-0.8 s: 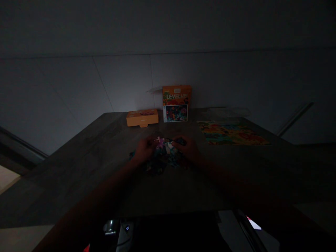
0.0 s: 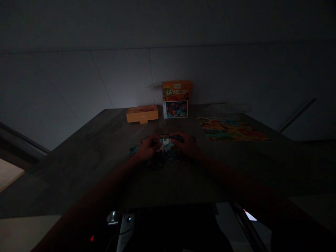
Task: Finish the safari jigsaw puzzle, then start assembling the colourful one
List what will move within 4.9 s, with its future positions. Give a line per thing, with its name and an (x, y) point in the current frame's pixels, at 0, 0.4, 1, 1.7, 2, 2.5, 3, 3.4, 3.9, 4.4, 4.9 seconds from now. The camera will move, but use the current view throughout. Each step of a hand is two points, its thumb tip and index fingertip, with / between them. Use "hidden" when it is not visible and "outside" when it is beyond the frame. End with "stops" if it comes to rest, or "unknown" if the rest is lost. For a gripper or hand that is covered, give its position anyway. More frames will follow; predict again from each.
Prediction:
pink and purple puzzle piece with yellow patch: hidden hidden (159, 140) (159, 149) (159, 149) (159, 149) (162, 148) (164, 147) (165, 144) (164, 147) (167, 144)
left hand: (161, 144)/(160, 143) (162, 144)/(161, 140) (158, 139)/(159, 137) (150, 145)/(149, 139) (160, 154)/(161, 142) (158, 153)/(162, 147) (162, 153)/(158, 147) (162, 155)/(161, 147) (162, 146)/(162, 139) (163, 142)/(162, 141) (163, 150)/(164, 137)
right hand: (172, 140)/(170, 137) (173, 139)/(171, 136) (175, 140)/(173, 140) (170, 147)/(169, 144) (163, 158)/(159, 152) (165, 152)/(163, 149) (163, 152)/(162, 147) (163, 154)/(162, 143) (163, 151)/(163, 138) (165, 154)/(163, 137) (169, 149)/(169, 137)

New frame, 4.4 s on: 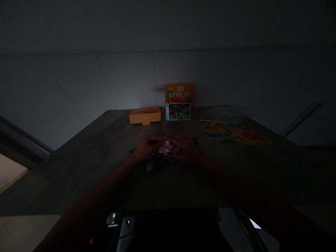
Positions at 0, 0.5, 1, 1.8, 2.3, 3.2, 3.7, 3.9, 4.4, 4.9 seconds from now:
pink and purple puzzle piece with yellow patch: (166, 148) (169, 146) (169, 146) (176, 159) (170, 161) (172, 163) (172, 166) stops
left hand: (165, 144)/(164, 143) (165, 152)/(166, 139) (166, 152)/(168, 141) (164, 155)/(160, 138) (166, 152)/(166, 145) (167, 170)/(167, 163) (165, 171)/(168, 162) (167, 171)/(168, 163) (166, 171)/(167, 165) (141, 135)/(141, 133)
right hand: (167, 156)/(166, 139) (171, 151)/(171, 139) (172, 153)/(170, 140) (178, 163)/(174, 156) (174, 167)/(171, 155) (175, 171)/(174, 159) (176, 174)/(173, 161) stops

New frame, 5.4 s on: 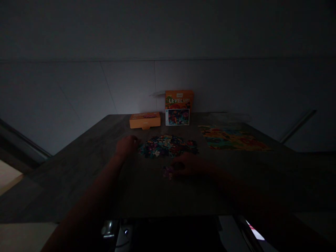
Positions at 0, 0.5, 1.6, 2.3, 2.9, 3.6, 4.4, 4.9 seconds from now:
turquoise puzzle piece: (143, 149) hidden (172, 153) (172, 153) (150, 138) hidden hidden hidden
right hand: (174, 177)/(172, 168) (173, 169)/(172, 166) (176, 153)/(181, 159) (176, 154)/(180, 159) (177, 146)/(179, 142) (178, 146)/(177, 144) (176, 149)/(176, 144) (175, 151)/(174, 147)

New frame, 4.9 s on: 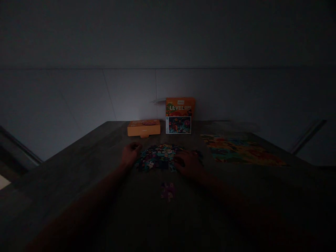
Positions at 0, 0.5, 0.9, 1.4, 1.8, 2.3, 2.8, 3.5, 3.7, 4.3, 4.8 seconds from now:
whitish puzzle piece: hidden hidden hidden hidden hidden hidden hidden hidden hidden (162, 157) (178, 150)
left hand: (142, 147)/(141, 147) (155, 170)/(157, 157) (143, 156)/(146, 148) (148, 168)/(152, 163) (148, 164)/(153, 160) (157, 168)/(160, 158) (163, 171)/(167, 156) (147, 158)/(139, 154) (145, 158)/(139, 156) (160, 166)/(163, 149) (150, 151)/(147, 145)
right hand: (175, 163)/(174, 159) (177, 163)/(174, 159) (176, 163)/(174, 159) (176, 163)/(174, 159) (176, 163)/(175, 160) (175, 164)/(175, 155) (168, 167)/(163, 160) (182, 158)/(180, 155) (182, 158)/(178, 155) (168, 164)/(168, 163) (182, 152)/(182, 156)

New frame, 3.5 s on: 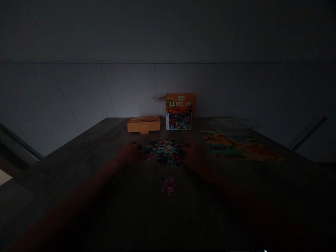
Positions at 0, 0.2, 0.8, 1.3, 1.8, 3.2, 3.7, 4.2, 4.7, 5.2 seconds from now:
whitish puzzle piece: hidden hidden (163, 153) (179, 146) hidden hidden hidden hidden hidden hidden
pink and purple puzzle piece: hidden hidden hidden hidden hidden (149, 155) (149, 155) (149, 155) (150, 148) (162, 156)
left hand: (148, 154)/(140, 150) (146, 154)/(140, 151) (160, 161)/(164, 144) (150, 147)/(148, 140) (145, 148)/(143, 150) (142, 146)/(143, 141) (143, 153)/(139, 153) (145, 153)/(143, 146) (151, 153)/(152, 138) (161, 162)/(167, 147)
right hand: (183, 154)/(181, 151) (183, 154)/(179, 151) (168, 159)/(168, 159) (183, 148)/(183, 152) (182, 150)/(183, 151) (181, 148)/(179, 146) (180, 151)/(180, 150) (178, 151)/(177, 150) (173, 156)/(169, 152) (170, 160)/(163, 157)

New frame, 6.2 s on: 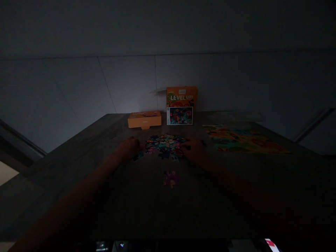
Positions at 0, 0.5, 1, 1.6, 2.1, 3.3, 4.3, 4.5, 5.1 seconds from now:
pink and purple puzzle piece: (151, 150) (151, 150) (151, 150) (151, 150) (152, 150) (167, 153) (182, 173) (183, 178) (181, 178)
pink and teal puzzle piece: hidden (143, 138) (167, 150) (173, 144) hidden hidden hidden hidden hidden
left hand: (143, 145)/(139, 148) (145, 140)/(144, 138) (164, 153)/(164, 147) (153, 143)/(155, 139) (153, 153)/(150, 149) (165, 153)/(162, 158) (167, 187)/(173, 177) (167, 187)/(172, 177) (168, 187)/(175, 180)
right hand: (182, 147)/(179, 146) (180, 147)/(176, 145) (169, 160)/(165, 146) (173, 152)/(174, 140) (178, 149)/(181, 145) (170, 158)/(169, 159) (182, 166)/(188, 167) (183, 171)/(190, 173) (188, 191)/(183, 173)

